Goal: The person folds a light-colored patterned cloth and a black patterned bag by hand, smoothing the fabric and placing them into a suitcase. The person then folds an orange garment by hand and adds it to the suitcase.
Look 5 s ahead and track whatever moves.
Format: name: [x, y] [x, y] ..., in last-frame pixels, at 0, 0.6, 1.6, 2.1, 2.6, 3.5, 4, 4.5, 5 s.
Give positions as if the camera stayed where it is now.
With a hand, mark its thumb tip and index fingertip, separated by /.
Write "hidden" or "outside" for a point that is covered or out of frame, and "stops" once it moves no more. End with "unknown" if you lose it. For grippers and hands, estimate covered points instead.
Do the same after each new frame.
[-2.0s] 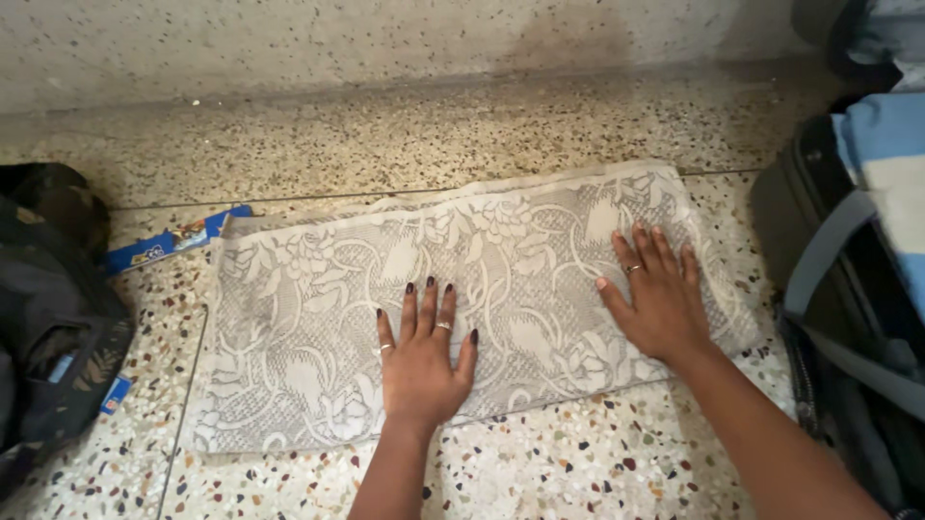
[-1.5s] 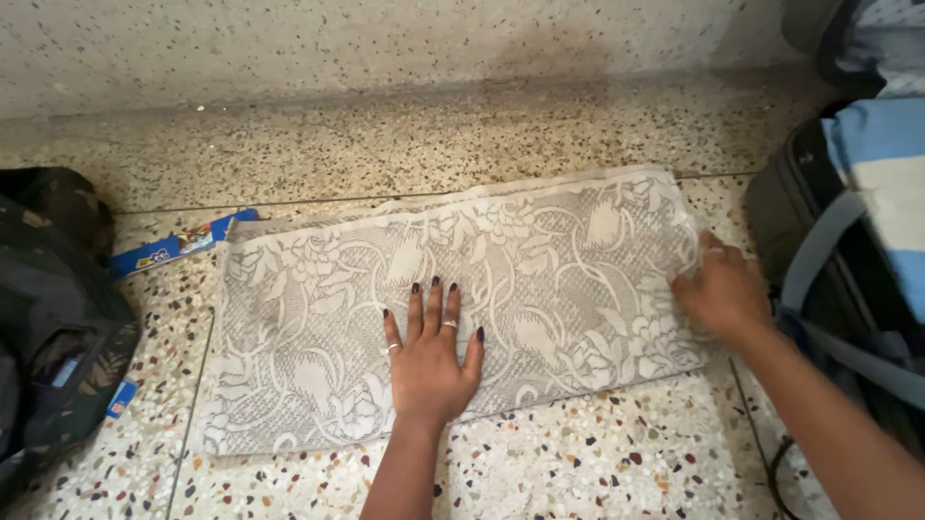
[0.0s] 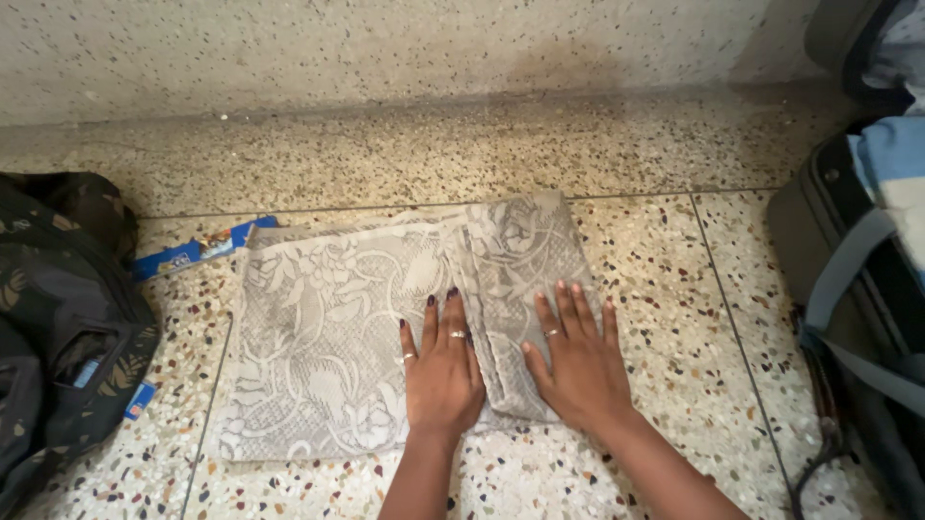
light grey floral patterned cloth: [412, 335] [410, 326] [423, 323] [420, 327] [546, 303] [544, 305] [537, 303] [539, 307] [540, 314]
left hand: [468, 344]/[455, 294] [464, 355]/[484, 305] [466, 355]/[478, 302] [465, 350]/[457, 301] [486, 357]/[469, 308] [485, 365]/[467, 316] [485, 367]/[469, 319] [482, 366]/[466, 318] [484, 369]/[457, 314]
right hand: [527, 344]/[544, 289] [507, 280]/[516, 239] [477, 270]/[492, 226] [498, 346]/[500, 293] [619, 327]/[618, 277] [609, 283]/[611, 242] [529, 307]/[561, 268] [522, 330]/[539, 280] [521, 348]/[537, 293]

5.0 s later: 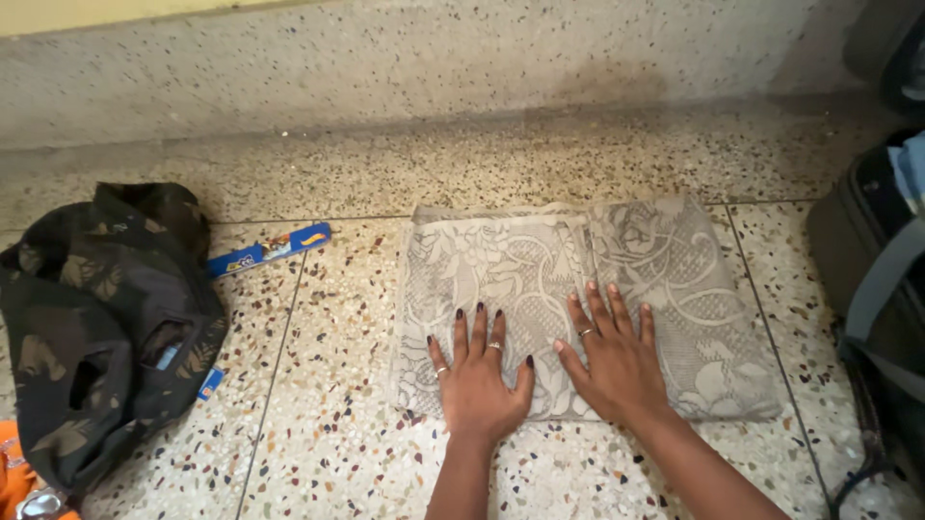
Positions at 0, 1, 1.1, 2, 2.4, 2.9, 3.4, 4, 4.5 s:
light grey floral patterned cloth: [578, 313] [597, 312] [618, 308] [663, 290] [655, 297] [641, 295] [594, 307] [587, 315] [581, 321]
left hand: [524, 364]/[498, 312] [474, 300]/[460, 281] [501, 293]/[491, 271] [784, 342]/[764, 327] [692, 351]/[660, 300] [662, 353]/[631, 304] [597, 328]/[572, 298] [548, 406]/[542, 370] [531, 337]/[524, 313]
right hand: [560, 346]/[575, 294] [563, 343]/[580, 292] [574, 334]/[613, 273] [748, 271]/[750, 241] [740, 320]/[724, 250] [706, 341]/[724, 321] [626, 337]/[623, 335] [707, 381]/[689, 369] [642, 322]/[638, 318]

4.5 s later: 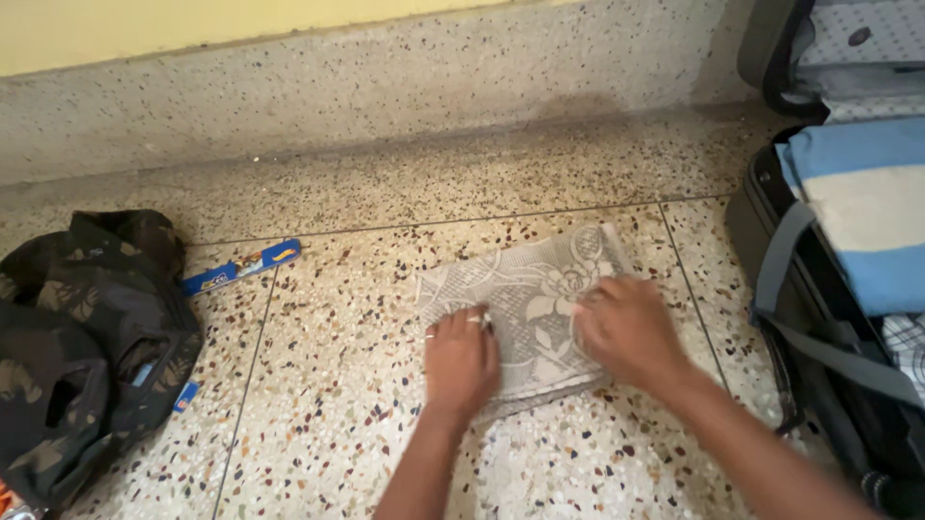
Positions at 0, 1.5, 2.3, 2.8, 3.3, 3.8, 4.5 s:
left hand: [488, 335]/[482, 313] [432, 261]/[411, 274] [502, 304]/[488, 274] [503, 311]/[478, 273] [500, 311]/[474, 273] [498, 311]/[472, 275] [494, 312]/[471, 283]
right hand: [584, 315]/[583, 313] [504, 312]/[522, 270] [506, 315]/[515, 271] [548, 273]/[577, 236] [580, 299]/[599, 256] [593, 299]/[609, 265] [602, 298]/[617, 262]

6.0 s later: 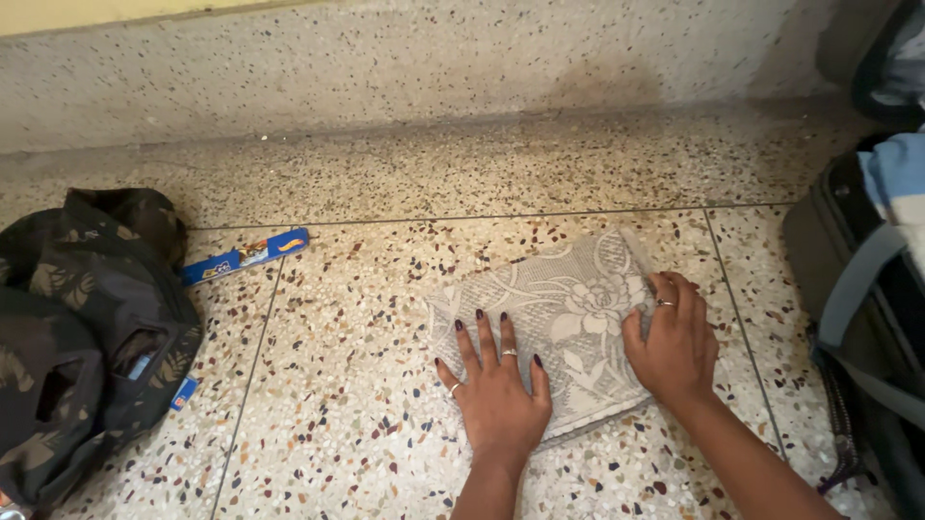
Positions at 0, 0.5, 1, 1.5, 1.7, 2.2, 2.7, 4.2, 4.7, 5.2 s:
light grey floral patterned cloth: [549, 339] [545, 339] [543, 336] [555, 349] [573, 320] [920, 259] outside outside outside outside
left hand: [535, 364]/[500, 318] [533, 366]/[500, 316] [496, 358]/[459, 326] [484, 357]/[450, 363] [501, 315]/[461, 300] [871, 245]/[790, 241] outside/[893, 307] [862, 366]/[892, 289] [528, 312]/[523, 294] [224, 357]/[207, 312]
right hand: [635, 312]/[656, 275] [618, 312]/[667, 271] [615, 316]/[659, 287] [634, 343]/[664, 317] [686, 299]/[713, 272] outside outside outside [751, 259]/[758, 268] [367, 331]/[333, 308]

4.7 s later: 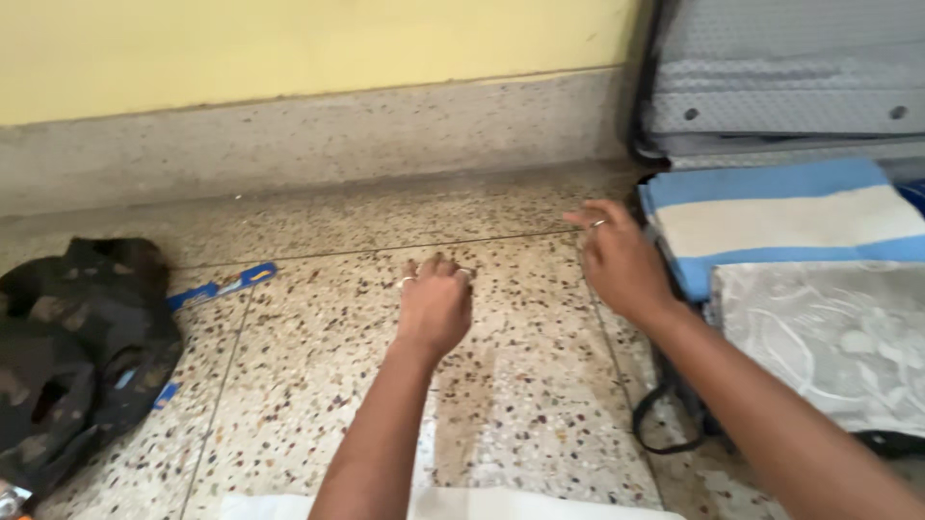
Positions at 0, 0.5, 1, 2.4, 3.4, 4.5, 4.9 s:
black camouflage patterned bag: [79, 354] [79, 354] [79, 354] [410, 336] [424, 350] [446, 151] [478, 186]
left hand: [464, 292]/[462, 283] [235, 344]/[221, 311] [173, 434]/[129, 401] [409, 327]/[415, 295] [468, 322]/[469, 297] [343, 30]/outside [313, 96]/[280, 52]
right hand: [586, 243]/[589, 247] [352, 311]/[327, 296] [251, 381]/[229, 361] [540, 258]/[553, 237] [507, 337]/[492, 319] [581, 88]/[581, 52] [658, 104]/[637, 67]

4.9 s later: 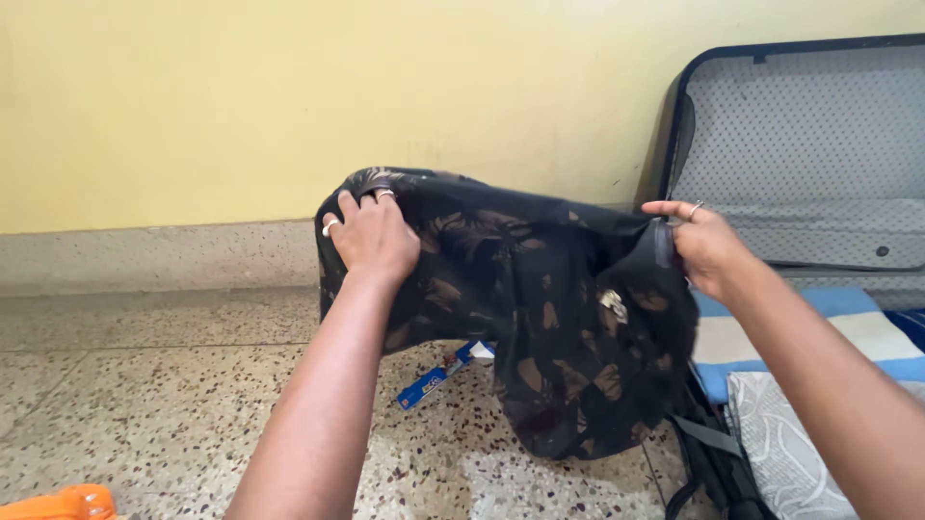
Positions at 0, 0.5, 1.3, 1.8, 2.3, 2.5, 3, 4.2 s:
black camouflage patterned bag: [520, 296] [514, 303] [502, 306] [532, 317] [592, 344] [585, 341] [582, 330] [592, 393]
left hand: [399, 223]/[379, 191] [369, 229]/[351, 211] [325, 233]/[309, 250] [359, 292]/[359, 304] [455, 414]/[474, 383] [466, 380]/[460, 353] [433, 312]/[422, 313] [498, 491]/[494, 473]
right hand: [663, 239]/[644, 210] [624, 282]/[643, 236] [611, 277]/[620, 189] [666, 222]/[648, 165] [672, 222]/[641, 161] [683, 221]/[657, 165] [714, 251]/[718, 229] [762, 280]/[744, 252]

